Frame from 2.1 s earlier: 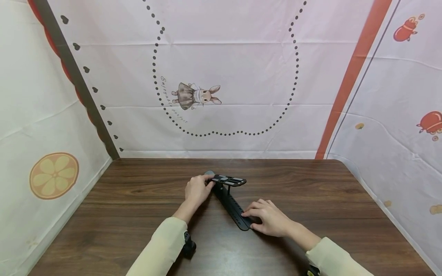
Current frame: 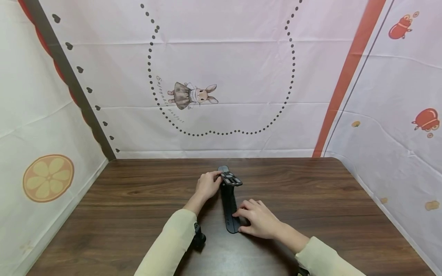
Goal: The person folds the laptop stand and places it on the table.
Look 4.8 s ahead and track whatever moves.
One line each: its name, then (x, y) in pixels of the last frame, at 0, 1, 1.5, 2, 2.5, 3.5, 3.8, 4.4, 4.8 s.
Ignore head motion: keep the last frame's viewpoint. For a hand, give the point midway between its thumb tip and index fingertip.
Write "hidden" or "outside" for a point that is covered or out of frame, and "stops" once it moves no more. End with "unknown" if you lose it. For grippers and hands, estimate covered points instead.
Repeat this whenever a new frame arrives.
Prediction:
left hand: (219, 174) (219, 173) (219, 174) (218, 177) (220, 187) (221, 188) (221, 187) (221, 184) (221, 182)
right hand: (233, 224) (228, 224) (228, 222) (233, 204) (232, 194) (230, 189) (230, 188) stops

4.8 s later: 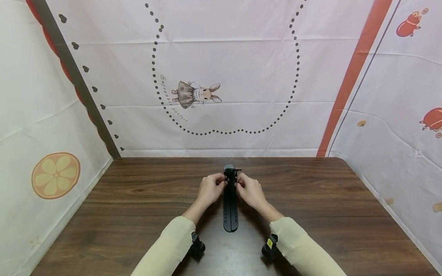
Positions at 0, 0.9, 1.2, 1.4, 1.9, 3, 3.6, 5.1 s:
left hand: (224, 181) (224, 177) (224, 176) (224, 175) (224, 173) (223, 173) (224, 173) (223, 177)
right hand: (234, 184) (233, 180) (233, 178) (233, 177) (234, 176) (233, 174) (234, 170) (233, 178)

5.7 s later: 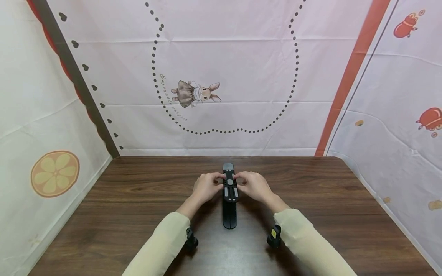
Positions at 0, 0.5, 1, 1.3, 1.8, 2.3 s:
left hand: (222, 181) (222, 184) (222, 187) (222, 189) (222, 191) (221, 193)
right hand: (232, 182) (232, 185) (232, 189) (231, 190) stops

